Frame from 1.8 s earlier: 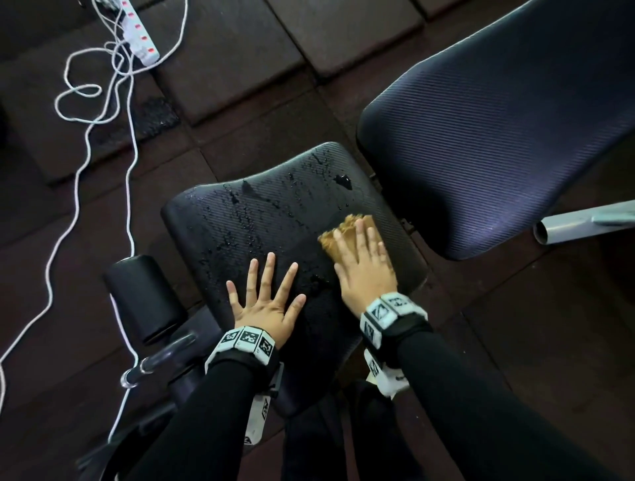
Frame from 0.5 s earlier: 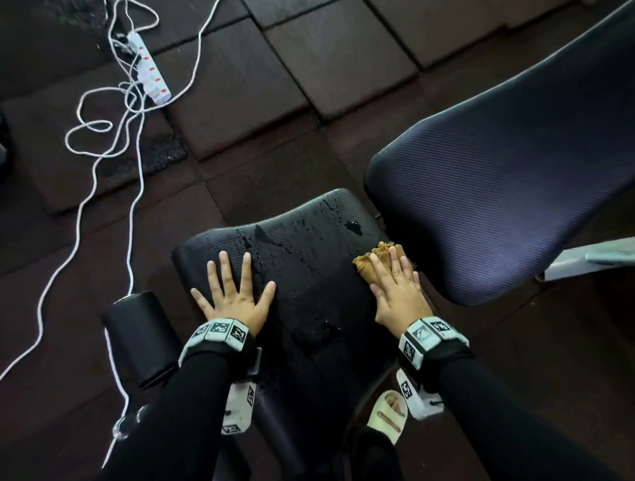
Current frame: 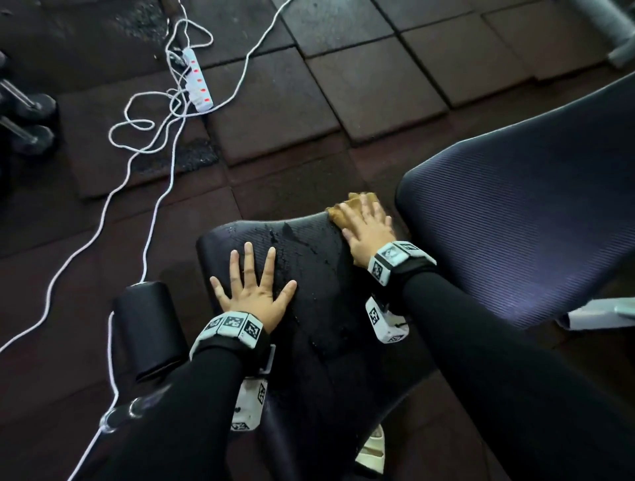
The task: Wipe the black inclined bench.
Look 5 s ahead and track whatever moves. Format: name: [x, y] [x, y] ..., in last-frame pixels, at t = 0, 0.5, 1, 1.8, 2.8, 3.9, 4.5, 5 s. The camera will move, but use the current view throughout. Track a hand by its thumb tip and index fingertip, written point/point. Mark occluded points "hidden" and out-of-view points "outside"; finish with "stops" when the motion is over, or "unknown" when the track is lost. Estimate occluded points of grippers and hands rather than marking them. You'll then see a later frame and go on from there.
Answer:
yellow-brown cleaning cloth: [354, 211] [386, 248] [338, 263] [342, 250] [307, 381] [355, 362] [313, 364] [253, 243]
left hand: [295, 281]/[272, 248] [294, 281]/[270, 249] [294, 281]/[271, 248] [295, 282]/[270, 248] [266, 402]/[246, 358] [263, 407]/[244, 360] stops
right hand: [344, 229]/[343, 201] [384, 272]/[378, 238] [342, 286]/[325, 256] [342, 272]/[330, 244] [303, 421]/[279, 392] [361, 398]/[344, 360] [320, 411]/[300, 375] [256, 269]/[241, 243]

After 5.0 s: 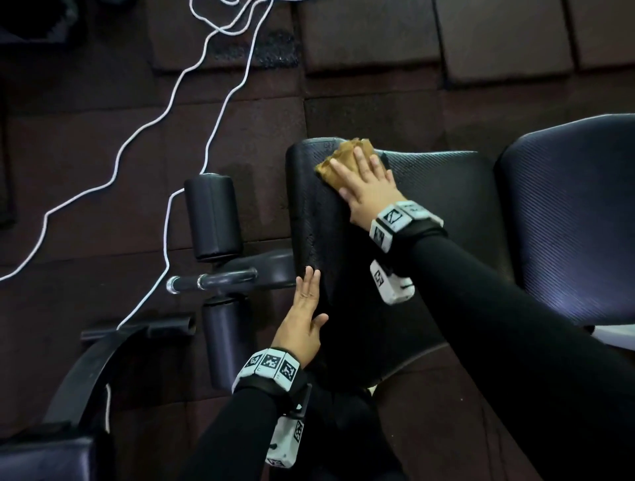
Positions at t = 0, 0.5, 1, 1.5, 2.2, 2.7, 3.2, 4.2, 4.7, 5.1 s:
yellow-brown cleaning cloth: [346, 166] [344, 195] [379, 198] [362, 310] [332, 341] [314, 277] [315, 256] [318, 153] [408, 155] [387, 151]
left hand: [319, 316]/[315, 271] [320, 317]/[317, 272] [319, 318]/[315, 271] [346, 312]/[325, 278] [364, 354]/[323, 333] [331, 276]/[295, 260] [332, 260]/[301, 240] [325, 150]/[311, 131] [430, 169]/[426, 150] [407, 169]/[402, 148]
right hand: [342, 192]/[334, 162] [339, 222]/[329, 192] [370, 222]/[365, 190] [386, 317]/[392, 280] [413, 298]/[427, 262] [412, 297]/[427, 261] [411, 298]/[427, 259] stops

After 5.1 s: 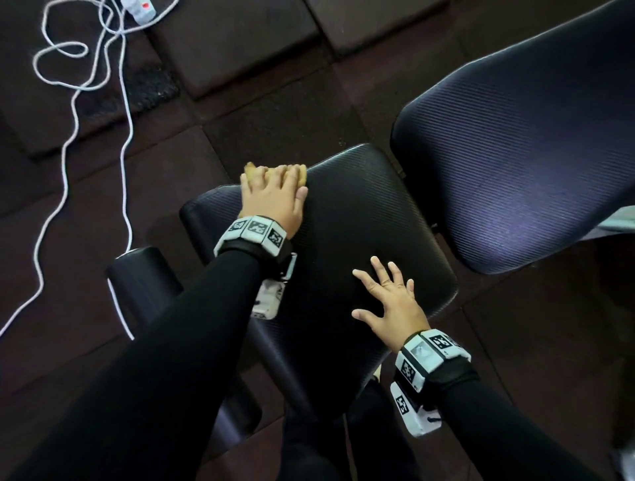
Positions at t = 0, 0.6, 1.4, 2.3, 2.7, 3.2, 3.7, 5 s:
yellow-brown cleaning cloth: [276, 178] [275, 202] [324, 185] [432, 262] [437, 271] [426, 312] [368, 365] [353, 355]
left hand: [301, 189]/[291, 167] [241, 217]/[224, 192] [240, 225]/[226, 193] [240, 224]/[225, 194] [240, 267]/[214, 243] [267, 335]/[239, 310] [297, 398]/[266, 366] [309, 417]/[283, 376]
right hand: [353, 311]/[355, 265] [277, 183]/[279, 163] [307, 167]/[301, 154] [427, 245]/[433, 222] [436, 254]/[442, 232] [433, 299]/[468, 291] [372, 349]/[411, 333] [338, 384]/[331, 345]

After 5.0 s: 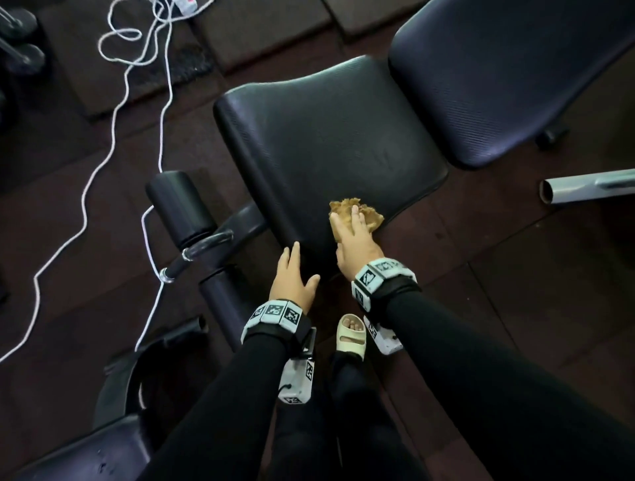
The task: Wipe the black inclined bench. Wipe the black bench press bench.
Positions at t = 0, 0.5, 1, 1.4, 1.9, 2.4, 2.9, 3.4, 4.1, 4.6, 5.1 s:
yellow-brown cleaning cloth: [354, 217] [375, 153] [371, 262] [400, 304] [438, 431] [430, 323] [278, 470] outside outside outside outside
left hand: [315, 275]/[293, 242] [319, 273]/[294, 240] [315, 286]/[311, 264] [307, 318]/[311, 278] [271, 416]/[272, 359] [252, 383]/[232, 330] outside outside outside outside outside
right hand: [341, 244]/[336, 209] [364, 177]/[355, 146] [382, 269]/[359, 243] [397, 314]/[372, 262] [403, 451]/[386, 383] [416, 364]/[365, 285] [334, 478]/outside outside outside outside outside

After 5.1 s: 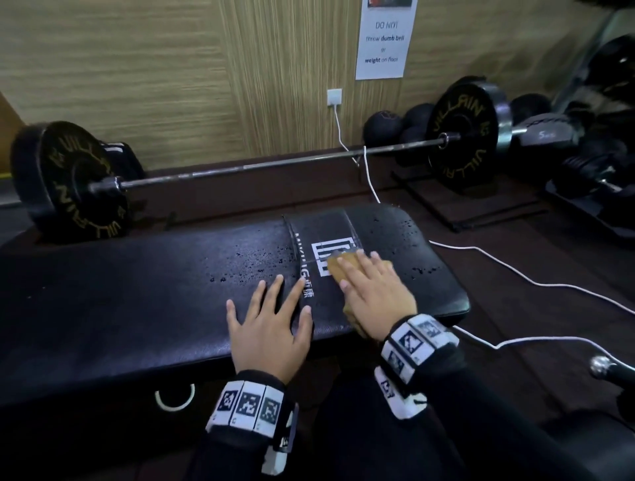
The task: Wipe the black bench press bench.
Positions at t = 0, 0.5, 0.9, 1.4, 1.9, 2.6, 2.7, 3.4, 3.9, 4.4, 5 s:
yellow-brown cleaning cloth: [349, 273] [400, 303] [414, 280] [377, 291] [432, 307] [412, 320] [395, 324] [435, 276] [417, 232] [414, 228] [378, 248]
left hand: [305, 307]/[303, 277] [305, 308]/[302, 279] [305, 308]/[301, 280] [305, 309]/[300, 279] [306, 309]/[300, 278] [305, 310]/[300, 280] [306, 310]/[301, 279] [302, 306]/[301, 277] [295, 295]/[288, 277] stops
right hand: [344, 281]/[340, 255] [387, 312]/[382, 283] [405, 270]/[401, 247] [364, 287]/[356, 262] [437, 287]/[466, 275] [387, 310]/[433, 295] [363, 320]/[409, 298] [423, 270]/[439, 246] [401, 226]/[409, 204] [405, 227]/[401, 205] [380, 264]/[366, 234]

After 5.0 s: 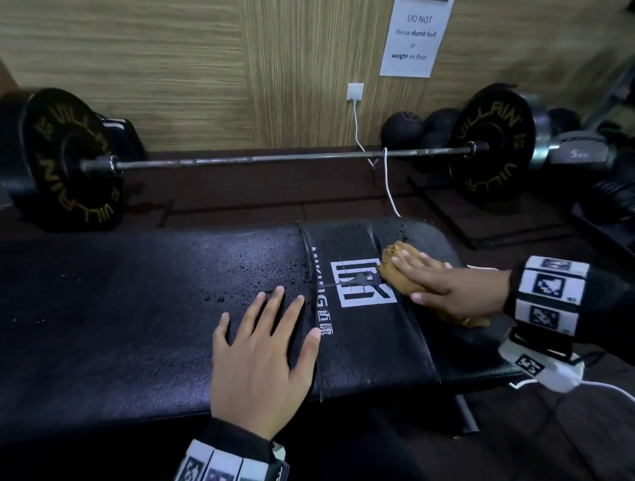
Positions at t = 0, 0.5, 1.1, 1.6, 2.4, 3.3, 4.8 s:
yellow-brown cleaning cloth: [412, 276] [412, 234] [413, 242] [402, 226] [345, 232] [304, 237] [305, 345]
left hand: [315, 333]/[303, 305] [313, 333]/[302, 306] [313, 335]/[301, 302] [257, 335]/[249, 303] [255, 334]/[247, 305] [253, 333]/[245, 300] [202, 355]/[204, 317]
right hand: [414, 297]/[397, 257] [398, 230]/[395, 208] [396, 239]/[393, 213] [383, 215]/[390, 218] [322, 225]/[319, 213] [289, 238]/[272, 219] [313, 373]/[284, 335]

